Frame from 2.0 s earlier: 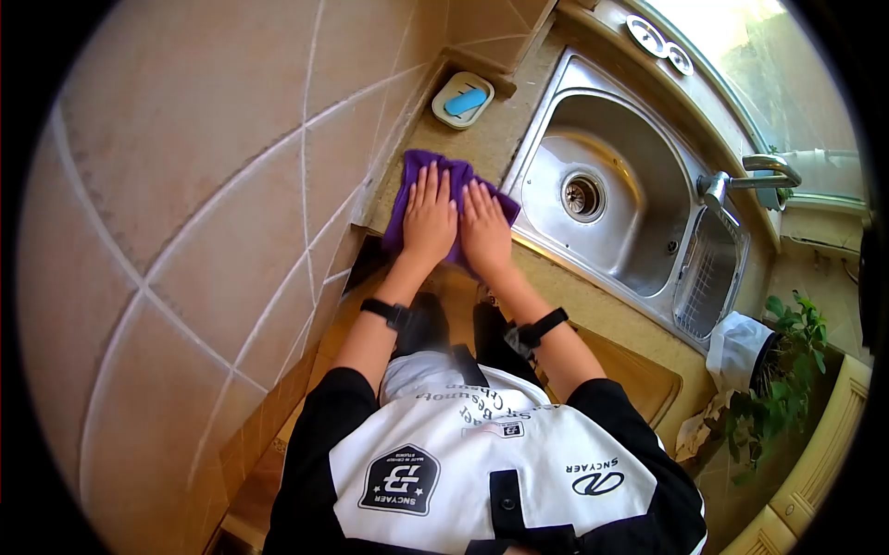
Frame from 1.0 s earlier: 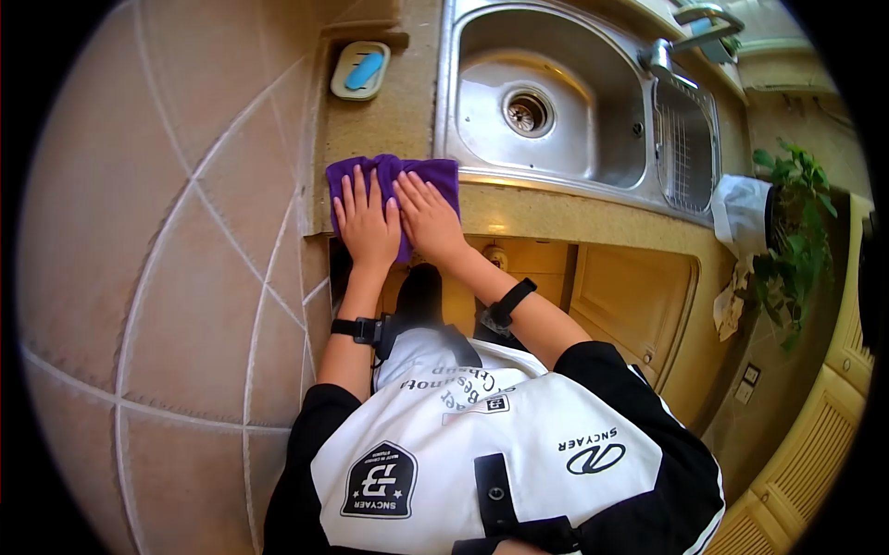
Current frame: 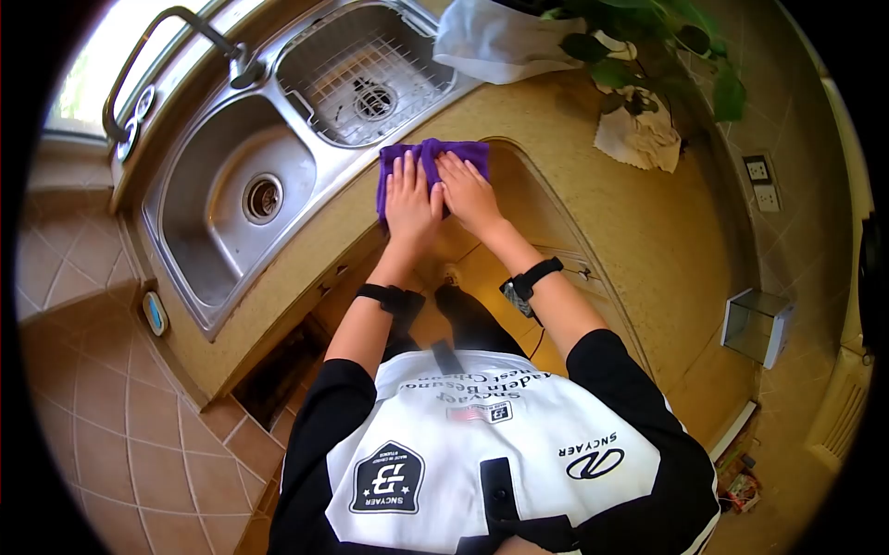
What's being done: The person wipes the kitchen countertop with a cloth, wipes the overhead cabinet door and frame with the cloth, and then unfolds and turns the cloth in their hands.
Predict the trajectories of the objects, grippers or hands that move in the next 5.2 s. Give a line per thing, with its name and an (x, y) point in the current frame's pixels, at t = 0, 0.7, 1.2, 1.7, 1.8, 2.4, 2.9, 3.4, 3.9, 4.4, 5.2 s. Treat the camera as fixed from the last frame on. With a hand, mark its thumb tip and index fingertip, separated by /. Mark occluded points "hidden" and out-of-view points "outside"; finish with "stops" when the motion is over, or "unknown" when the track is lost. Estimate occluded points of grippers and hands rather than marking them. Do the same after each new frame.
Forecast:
purple cloth: (432, 176) (482, 135) (614, 240) (629, 277) (645, 274) (661, 277) (678, 240) (634, 279) (664, 218) (614, 234) (563, 169)
left hand: (438, 184)/(418, 157) (489, 147)/(479, 117) (612, 252)/(621, 232) (627, 277)/(646, 263) (648, 269)/(663, 253) (647, 287)/(660, 261) (674, 234)/(683, 214) (620, 283)/(635, 256) (659, 218)/(668, 196) (605, 238)/(603, 206) (547, 177)/(544, 144)
right hand: (442, 185)/(437, 160) (495, 142)/(496, 121) (636, 264)/(630, 264) (620, 287)/(641, 274) (647, 274)/(661, 262) (652, 283)/(666, 265) (679, 240)/(690, 228) (625, 291)/(642, 269) (665, 216)/(675, 201) (607, 248)/(612, 218) (555, 190)/(558, 157)

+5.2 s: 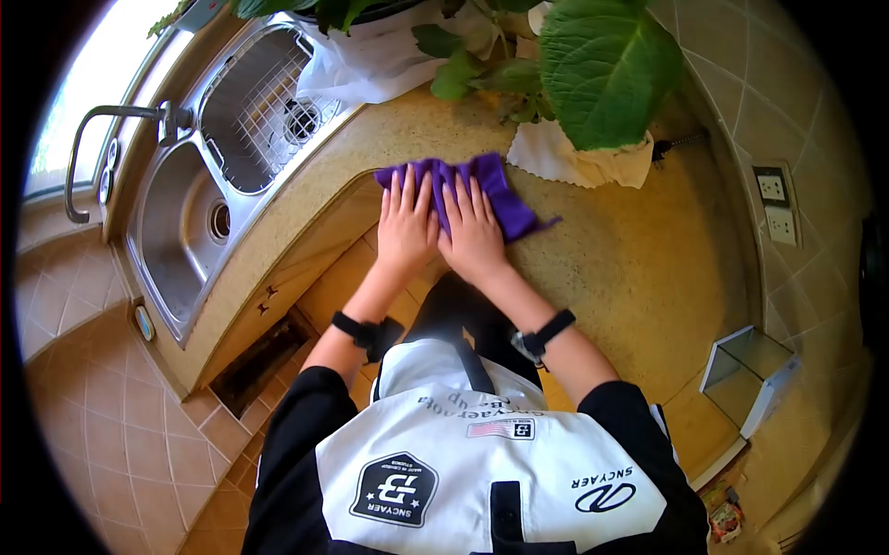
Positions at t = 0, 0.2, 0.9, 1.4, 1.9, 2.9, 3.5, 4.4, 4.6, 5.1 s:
purple cloth: (456, 198) (462, 205) (514, 246) (602, 276) (608, 314) (612, 351) (659, 330) (661, 392) (640, 421) (638, 404)
left hand: (433, 211)/(428, 171) (440, 217)/(438, 178) (482, 255)/(498, 221) (601, 272)/(627, 251) (606, 315)/(631, 292) (606, 352)/(635, 334) (658, 324)/(681, 307) (660, 388)/(680, 372) (637, 423)/(656, 408) (631, 405)/(651, 389)
right hand: (444, 225)/(447, 185) (448, 230)/(453, 192) (490, 275)/(508, 243) (594, 291)/(621, 271) (599, 329)/(626, 312) (603, 362)/(629, 349) (662, 334)/(681, 325) (658, 395)/(677, 385) (637, 425)/(654, 416) (632, 407)/(655, 395)

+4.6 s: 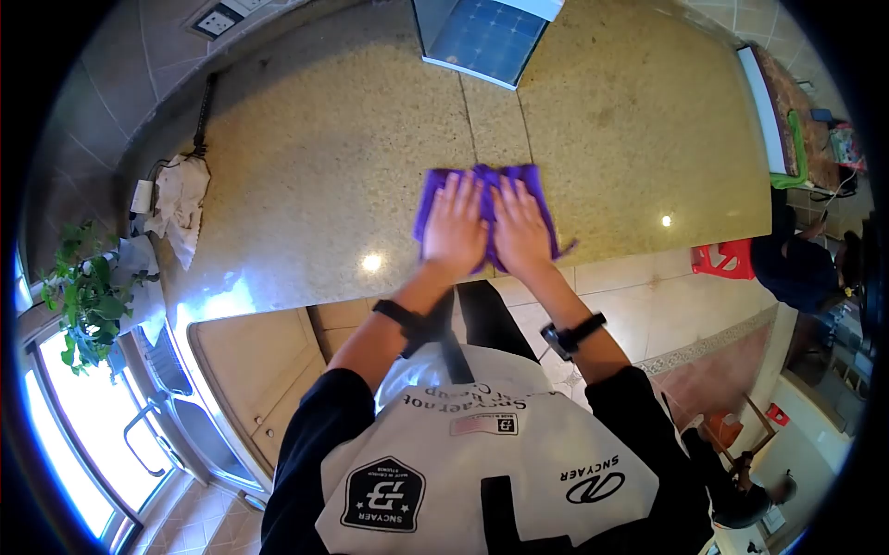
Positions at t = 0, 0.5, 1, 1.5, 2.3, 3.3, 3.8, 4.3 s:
purple cloth: (485, 216) (431, 218) (410, 212) (474, 228) (565, 234) (599, 228) (565, 168) (634, 226)
left hand: (483, 222)/(477, 182) (422, 230)/(409, 193) (410, 219)/(391, 180) (467, 241)/(465, 201) (567, 250)/(550, 215) (601, 238)/(575, 214) (560, 170)/(532, 145) (633, 236)/(619, 202)
right hand: (497, 220)/(496, 188) (437, 225)/(436, 184) (423, 221)/(415, 185) (482, 241)/(483, 201) (575, 244)/(560, 213) (609, 233)/(592, 209) (570, 167)/(554, 138) (644, 243)/(635, 213)

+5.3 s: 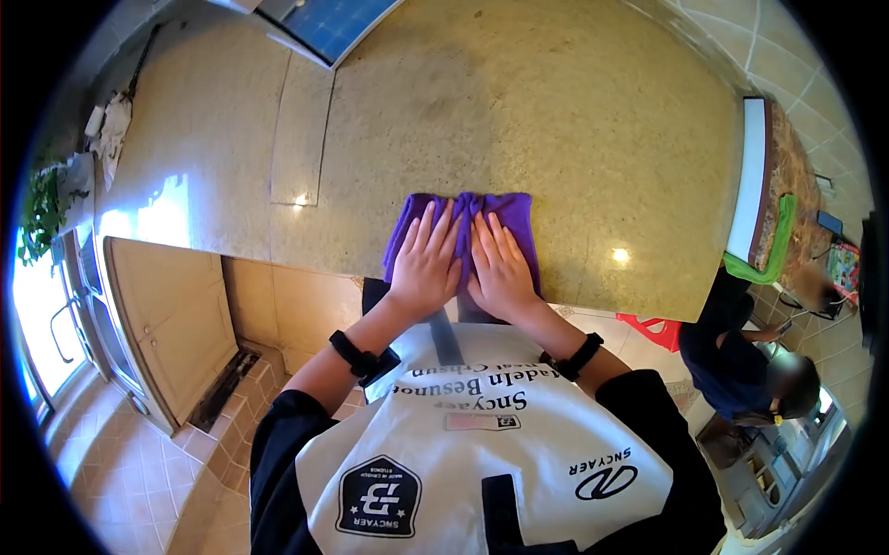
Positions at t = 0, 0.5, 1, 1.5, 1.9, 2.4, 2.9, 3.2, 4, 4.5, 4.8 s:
purple cloth: (464, 246) (482, 111) (506, 226) (537, 103) (383, 125) (410, 112) (535, 93) (437, 101) (377, 229) hidden hidden
left hand: (459, 261)/(457, 215) (478, 105)/(476, 63) (502, 236)/(514, 192) (535, 102)/(537, 64) (372, 157)/(355, 118) (417, 133)/(409, 92) (534, 106)/(534, 66) (426, 126)/(407, 83) (341, 215)/(348, 187) unknown
right hand: (473, 272)/(473, 225) (490, 122)/(496, 78) (509, 254)/(523, 208) (545, 116)/(558, 77) (381, 142)/(374, 99) (434, 111)/(425, 77) (554, 96)/(552, 63) (438, 110)/(423, 74) (409, 211)/(401, 185) unknown

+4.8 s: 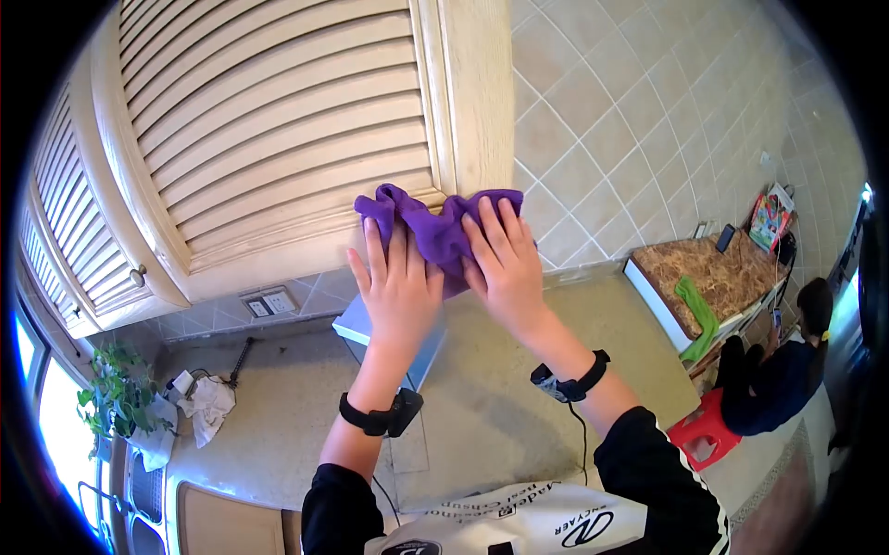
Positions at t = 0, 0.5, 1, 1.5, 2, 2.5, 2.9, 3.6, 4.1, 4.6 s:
purple cloth: (440, 233) (446, 239) (445, 225) (443, 214) (425, 232) (276, 277) (396, 228) (321, 248) (301, 230) (273, 253)
left hand: (431, 263)/(410, 223) (445, 268)/(432, 221) (453, 260)/(438, 212) (435, 260)/(437, 220) (407, 272)/(393, 232) (291, 302)/(268, 265) (407, 259)/(388, 216) (350, 261)/(325, 214) (311, 251)/(281, 215) (295, 265)/(260, 233)
right hand: (473, 255)/(470, 214) (475, 256)/(465, 222) (471, 244)/(462, 206) (464, 223)/(456, 184) (429, 259)/(442, 202) (302, 285)/(280, 244) (421, 245)/(414, 195) (377, 248)/(362, 206) (328, 215)/(310, 182) (298, 239)/(285, 203)

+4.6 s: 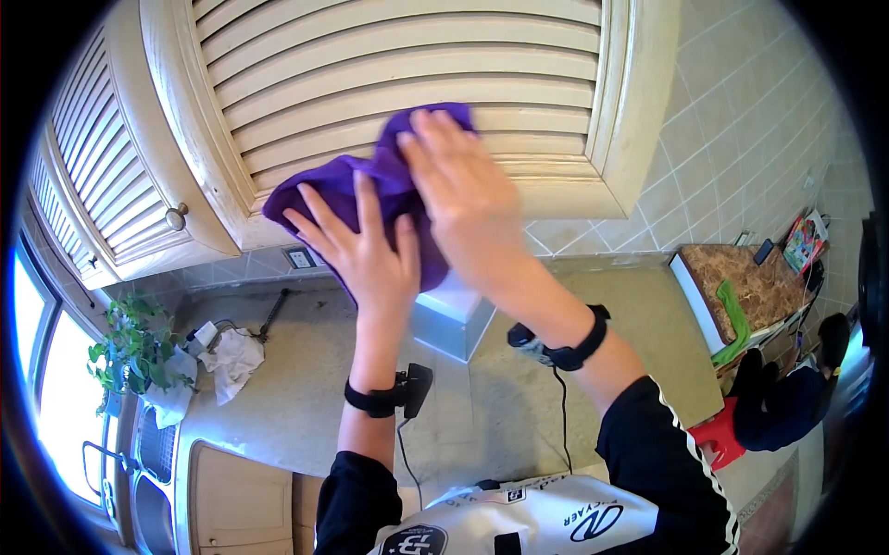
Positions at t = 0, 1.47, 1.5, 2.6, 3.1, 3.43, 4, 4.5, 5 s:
purple cloth: (382, 197) (303, 191) (291, 195) (253, 239) (269, 229) (357, 219) (602, 195) (582, 193) (606, 148)
left hand: (401, 215)/(364, 171) (327, 211)/(283, 182) (313, 213)/(268, 186) (271, 227)/(236, 209) (274, 225)/(250, 192) (375, 221)/(351, 177) (591, 222)/(600, 166) (590, 211)/(607, 171) (629, 168)/(644, 115)
right hand: (422, 184)/(413, 138) (322, 168)/(301, 128) (307, 174)/(285, 135) (258, 228)/(228, 198) (287, 234)/(266, 197) (398, 223)/(378, 189) (667, 195)/(677, 166) (639, 191)/(650, 162) (649, 163)/(653, 136)

